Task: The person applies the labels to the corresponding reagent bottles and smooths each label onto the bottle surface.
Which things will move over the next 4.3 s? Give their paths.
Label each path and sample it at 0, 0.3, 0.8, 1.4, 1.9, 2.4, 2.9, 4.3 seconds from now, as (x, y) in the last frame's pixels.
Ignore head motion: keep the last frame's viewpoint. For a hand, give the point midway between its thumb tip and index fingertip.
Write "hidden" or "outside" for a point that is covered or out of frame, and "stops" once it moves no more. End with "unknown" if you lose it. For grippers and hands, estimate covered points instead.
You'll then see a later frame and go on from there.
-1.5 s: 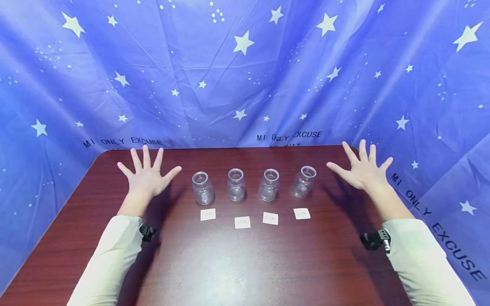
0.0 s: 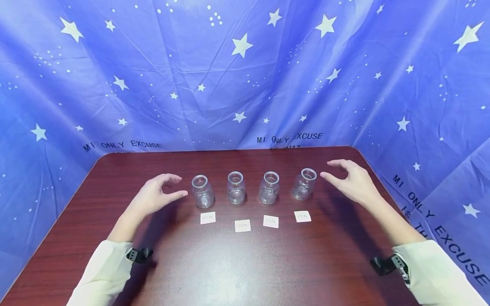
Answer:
left hand: (185, 187) (190, 197) (199, 207) (206, 217) stops
right hand: (331, 169) (321, 174) (301, 185) (274, 199) (247, 214) (228, 218) (216, 218) (219, 218)

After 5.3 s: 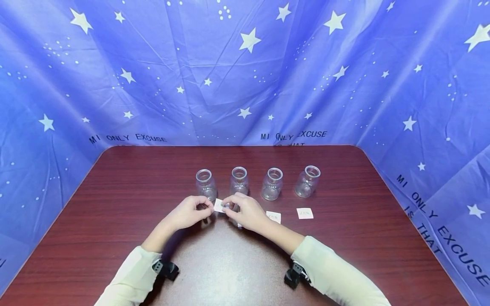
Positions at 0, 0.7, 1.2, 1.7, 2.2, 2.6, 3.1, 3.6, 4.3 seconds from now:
small white adhesive label with writing: (220, 206) (221, 209) (226, 208) (229, 205) (231, 201) (237, 198) (239, 199) (238, 201) (237, 202)
white label backing paper: hidden hidden hidden (224, 207) (224, 205) (224, 207) (215, 211) (213, 217) (213, 217)
left hand: (215, 213) (224, 213) (225, 213) (223, 213) (220, 213) (217, 216) (209, 220) (205, 224) (207, 219)
right hand: (225, 208) (226, 212) (233, 210) (237, 206) (243, 202) (249, 199) (251, 199) (250, 201) (249, 202)

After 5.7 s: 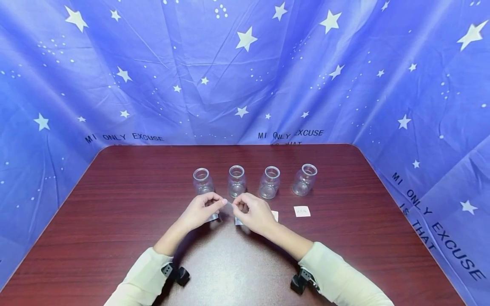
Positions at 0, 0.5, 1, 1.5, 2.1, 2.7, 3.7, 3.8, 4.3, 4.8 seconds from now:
small white adhesive label with writing: (230, 204) (229, 202) (230, 201) (229, 201) (220, 202) (208, 201) (205, 197) stops
left hand: (228, 204) (228, 203) (226, 203) (224, 201) (216, 203) (204, 201) (200, 199) stops
right hand: (238, 208) (234, 210) (234, 209) (240, 203) (232, 204) (220, 203) (215, 198) (215, 197) (215, 195) (215, 192)

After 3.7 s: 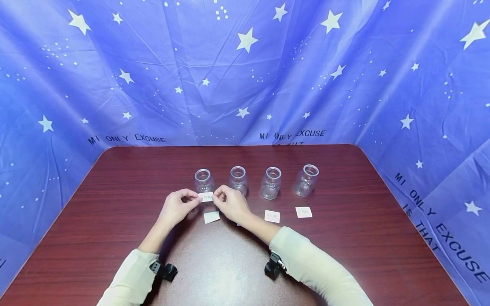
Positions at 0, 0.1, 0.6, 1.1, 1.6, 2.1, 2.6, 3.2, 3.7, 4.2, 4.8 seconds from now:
left hand: (202, 200) (201, 200) (201, 199) (202, 199) (202, 200) (201, 199) (199, 190) stops
right hand: (216, 198) (217, 198) (216, 196) (216, 193) (212, 189) stops

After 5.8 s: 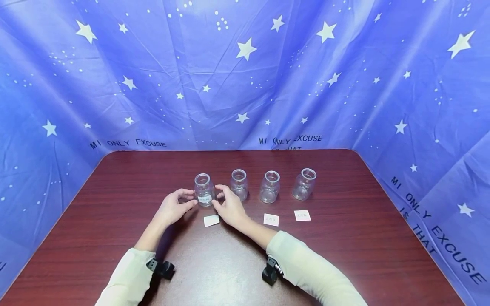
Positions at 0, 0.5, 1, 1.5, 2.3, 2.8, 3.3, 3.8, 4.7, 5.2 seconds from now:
small white adhesive label with writing: hidden hidden (242, 225) (242, 225) (244, 223) (244, 223) (243, 221) (245, 215) (247, 211) (246, 211)
left hand: (197, 198) (200, 206) (220, 212) (235, 219) (241, 225) (240, 227) (240, 225) (240, 219) (242, 218) (246, 219)
right hand: (217, 195) (220, 200) (232, 208) (244, 216) (252, 225) (252, 225) (252, 224) (254, 220) (256, 214) (251, 217)

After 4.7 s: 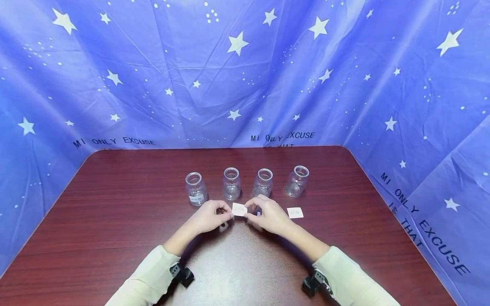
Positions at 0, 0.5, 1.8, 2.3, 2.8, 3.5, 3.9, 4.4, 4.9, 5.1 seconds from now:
small white adhesive label with writing: (240, 210) (239, 210) (240, 213) (244, 209) (247, 203) (252, 200) (253, 200) (252, 202) stops
white label backing paper: hidden hidden hidden (240, 210) (240, 209) (239, 210) (240, 214) (238, 218) stops
left hand: (234, 218) (239, 218) (242, 217) (240, 217) (237, 219) (235, 221) (236, 224) (234, 227) stops
right hand: (249, 213) (244, 216) (245, 215) (253, 210) (258, 203) (263, 201) (266, 199) (264, 202) stops

